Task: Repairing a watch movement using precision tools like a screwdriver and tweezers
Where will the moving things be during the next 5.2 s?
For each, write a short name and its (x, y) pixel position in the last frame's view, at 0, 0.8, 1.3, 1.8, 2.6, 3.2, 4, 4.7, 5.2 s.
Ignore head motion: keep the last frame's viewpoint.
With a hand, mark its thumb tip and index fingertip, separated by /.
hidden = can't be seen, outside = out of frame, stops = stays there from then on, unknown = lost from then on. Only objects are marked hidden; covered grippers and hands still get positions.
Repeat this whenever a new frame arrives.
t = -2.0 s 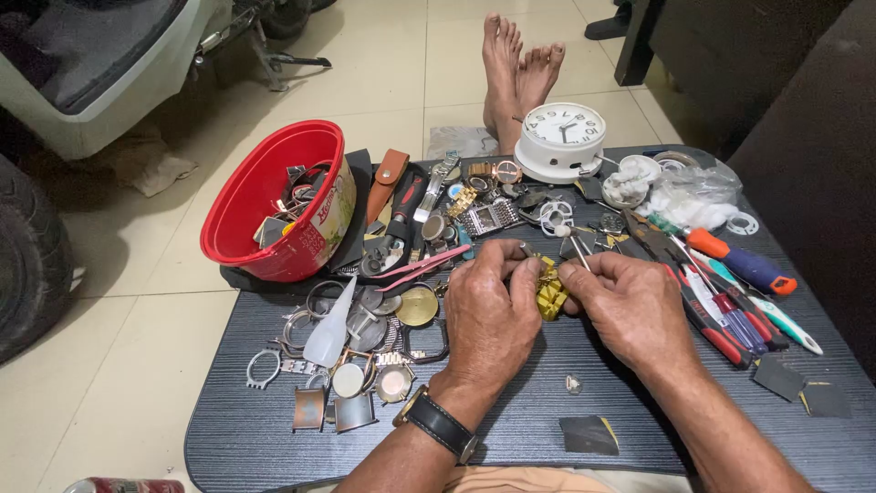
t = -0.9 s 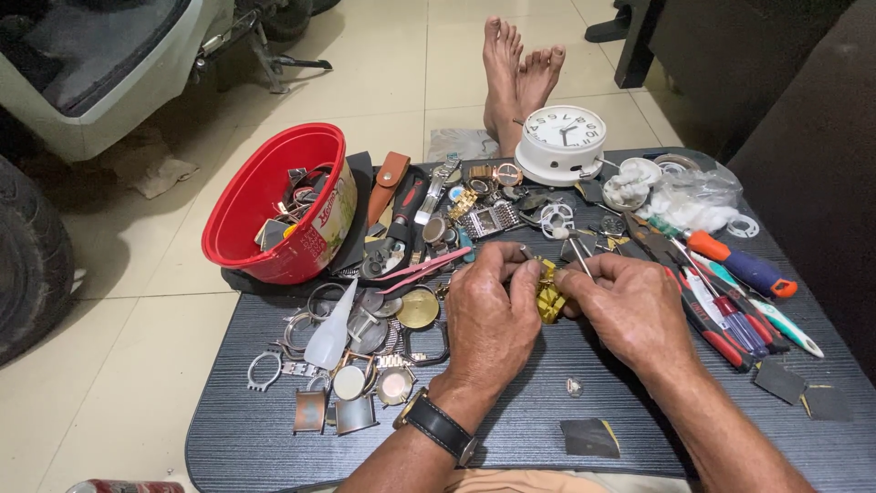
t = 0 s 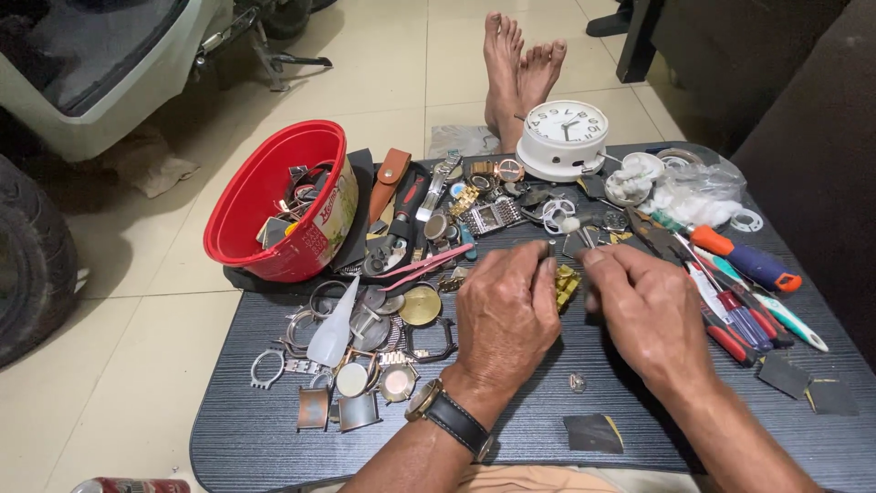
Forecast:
small watchmaker's hammer: (587, 242) (614, 211) (606, 212) (609, 201) (577, 249) (580, 252) (580, 251) (611, 215) (636, 192)
thin metal pin punch: (552, 249) (559, 250) (557, 251) (559, 248) (521, 253) (529, 249) (541, 250) (556, 245) (557, 245)
left hand: (550, 260)/(550, 248) (550, 270)/(552, 258) (548, 273)/(550, 257) (548, 272)/(550, 255) (525, 264)/(526, 258) (531, 264)/(534, 254) (538, 257)/(545, 255) (550, 267)/(550, 257) (550, 266)/(550, 257)
right hand: (592, 262)/(577, 272) (632, 242)/(632, 216) (625, 245)/(625, 219) (632, 233)/(633, 203) (564, 277)/(563, 270) (564, 276)/(562, 271) (563, 276)/(563, 274) (626, 241)/(620, 228) (644, 221)/(639, 213)

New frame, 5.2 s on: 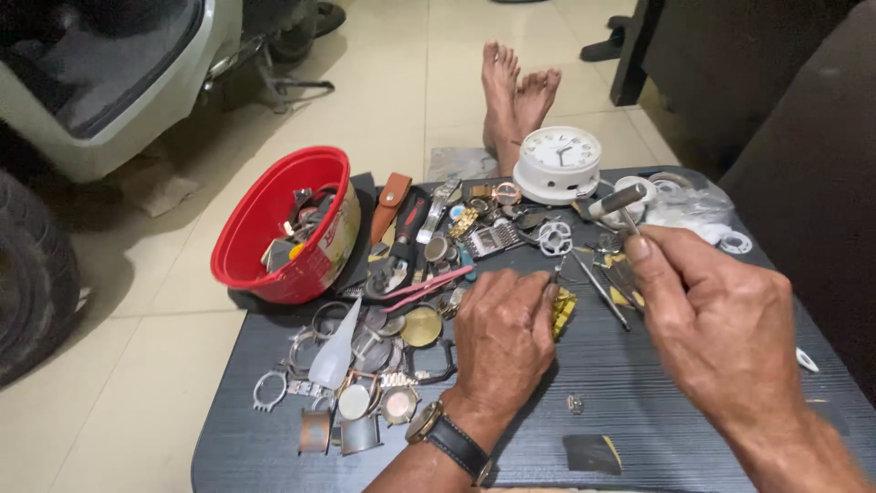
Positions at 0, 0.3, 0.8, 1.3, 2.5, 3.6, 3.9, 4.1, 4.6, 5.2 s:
small watchmaker's hammer: (630, 223) (611, 236) (629, 221) (629, 215) (602, 264) (577, 282) (582, 283) (580, 283) (577, 283) (585, 282)
thin metal pin punch: (556, 273) (554, 277) (555, 277) (551, 277) (556, 281) (552, 283) hidden hidden hidden (537, 225)
left hand: (549, 292)/(549, 283) (547, 297)/(547, 288) (547, 296)/(547, 287) (543, 299)/(545, 289) (549, 299)/(549, 291) (555, 287)/(551, 290) (545, 285)/(556, 270) (550, 288)/(554, 282) (544, 287)/(548, 275) (533, 231)/(537, 228)
right hand: (638, 251)/(634, 243) (623, 262)/(613, 275) (635, 249)/(635, 241) (638, 244)/(638, 228) (589, 284)/(587, 293) (555, 302)/(559, 306) (567, 304)/(568, 309) (556, 305)/(564, 310) (557, 301)/(564, 320) (561, 309)/(565, 319)

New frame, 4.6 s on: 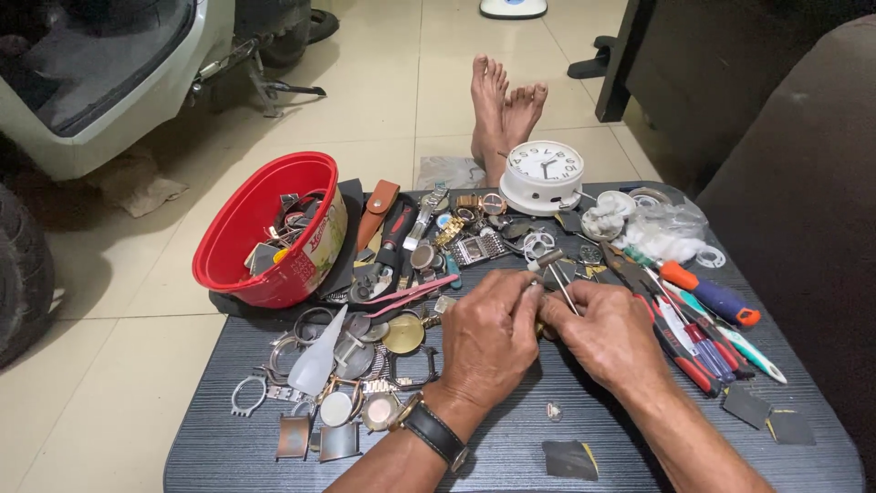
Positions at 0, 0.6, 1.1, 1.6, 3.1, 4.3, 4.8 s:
small watchmaker's hammer: (564, 290) (572, 289) (576, 286) (576, 286) (575, 282) (596, 264) (607, 246)
thin metal pin punch: hidden (527, 232) (516, 277) (517, 275) (515, 276) (551, 276) (552, 278)
left hand: (532, 293)/(536, 281) (523, 238)/(527, 235) (513, 281)/(518, 277) (523, 277)/(521, 276) (519, 277)/(519, 277) (548, 294)/(547, 287) (551, 294)/(546, 289)
right hand: (545, 308)/(551, 326) (548, 315)/(552, 325) (557, 309)/(553, 315) (560, 308)/(553, 313) (561, 310)/(556, 318) (600, 282)/(581, 284) (617, 273)/(612, 255)

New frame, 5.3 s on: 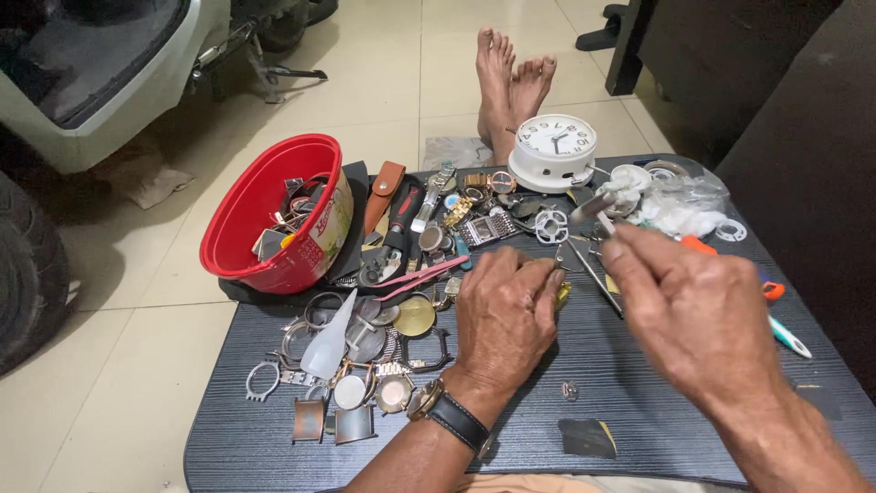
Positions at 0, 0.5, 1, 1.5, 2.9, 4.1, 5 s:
small watchmaker's hammer: (606, 225) (611, 237) (585, 269) (592, 271) (599, 267) (587, 279) (597, 284)
gold wristwatch with link band: hidden hidden (551, 288) (554, 286) (553, 285) (530, 282) (520, 292)
thin metal pin punch: (558, 262) (559, 261) (547, 257) (534, 253) (529, 273) (512, 274) (508, 263)
left hand: (557, 277)/(556, 272) (555, 276)/(555, 271) (535, 259)/(548, 258) (539, 263)/(541, 260) (535, 280)/(543, 259) (506, 282)/(515, 262) (501, 296)/(509, 241)
right hand: (620, 255)/(615, 238) (604, 256)/(594, 285) (570, 295)/(567, 295) (573, 288)/(572, 286) (585, 288)/(575, 290) (546, 305)/(564, 280) (546, 320)/(579, 284)

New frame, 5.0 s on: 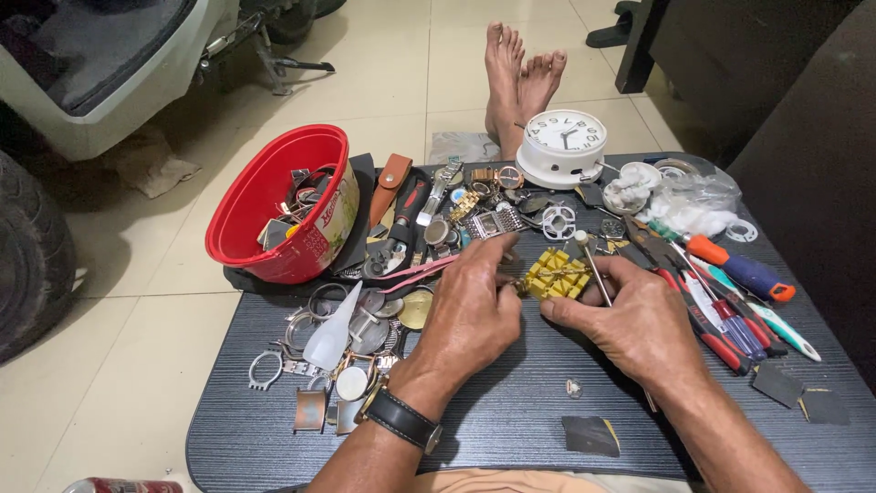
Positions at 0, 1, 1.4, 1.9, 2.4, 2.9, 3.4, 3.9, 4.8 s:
small watchmaker's hammer: (600, 278) (592, 271) (583, 270) (592, 280) (637, 275) (600, 273) (600, 275) (599, 278) (631, 272)
yellow watch band holder block: (556, 277) (551, 265) (551, 265) (551, 265) (553, 280) (558, 269) (568, 279) (567, 282) (582, 272)
gold wristwatch with link band: (521, 285) (539, 296) (532, 294) (537, 296) (519, 280) hidden hidden hidden (528, 275)
thin metal pin punch: (509, 256) (518, 263) (513, 265) (518, 272) (497, 278) (518, 273) hidden hidden hidden
left hand: (502, 289)/(511, 234) (528, 303)/(519, 243) (519, 299)/(518, 243) (525, 297)/(530, 259) (508, 289)/(511, 270) (540, 277)/(536, 259) (540, 272)/(535, 279) (529, 272)/(530, 272) (517, 276)/(527, 266)
right hand: (547, 314)/(581, 278) (564, 273)/(558, 281) (571, 281)/(556, 287) (559, 304)/(553, 280) (592, 275)/(600, 262) (541, 301)/(585, 260) (555, 308)/(581, 253) (558, 307)/(579, 247) (576, 295)/(608, 243)

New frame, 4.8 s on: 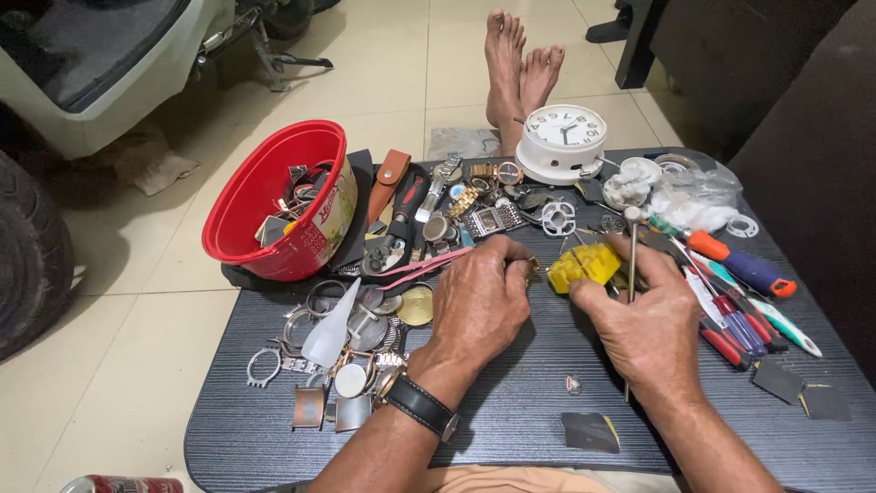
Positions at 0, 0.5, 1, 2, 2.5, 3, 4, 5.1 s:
small watchmaker's hammer: (632, 267) (606, 256) (591, 267) (559, 287) (570, 265) (584, 259) (591, 271) (588, 267)
yellow watch band holder block: (583, 267) (616, 258) stops
gold wristwatch with link band: (528, 270) (536, 272) (521, 288) (533, 284) stops
thin metal pin punch: hidden (511, 259) (508, 265) (501, 279) hidden hidden hidden hidden
left hand: (517, 271)/(528, 261) (526, 270)/(533, 247) (511, 291)/(492, 269) (523, 293)/(520, 268) (536, 300)/(538, 284) (546, 308)/(539, 265) (542, 312)/(534, 274) (533, 302)/(539, 278)
right hand: (576, 290)/(609, 237) (582, 276)/(582, 267) (572, 287)/(572, 282) (531, 308)/(535, 275) (560, 280)/(546, 277) (571, 268)/(563, 296) (558, 292)/(565, 265) (566, 285)/(563, 265)

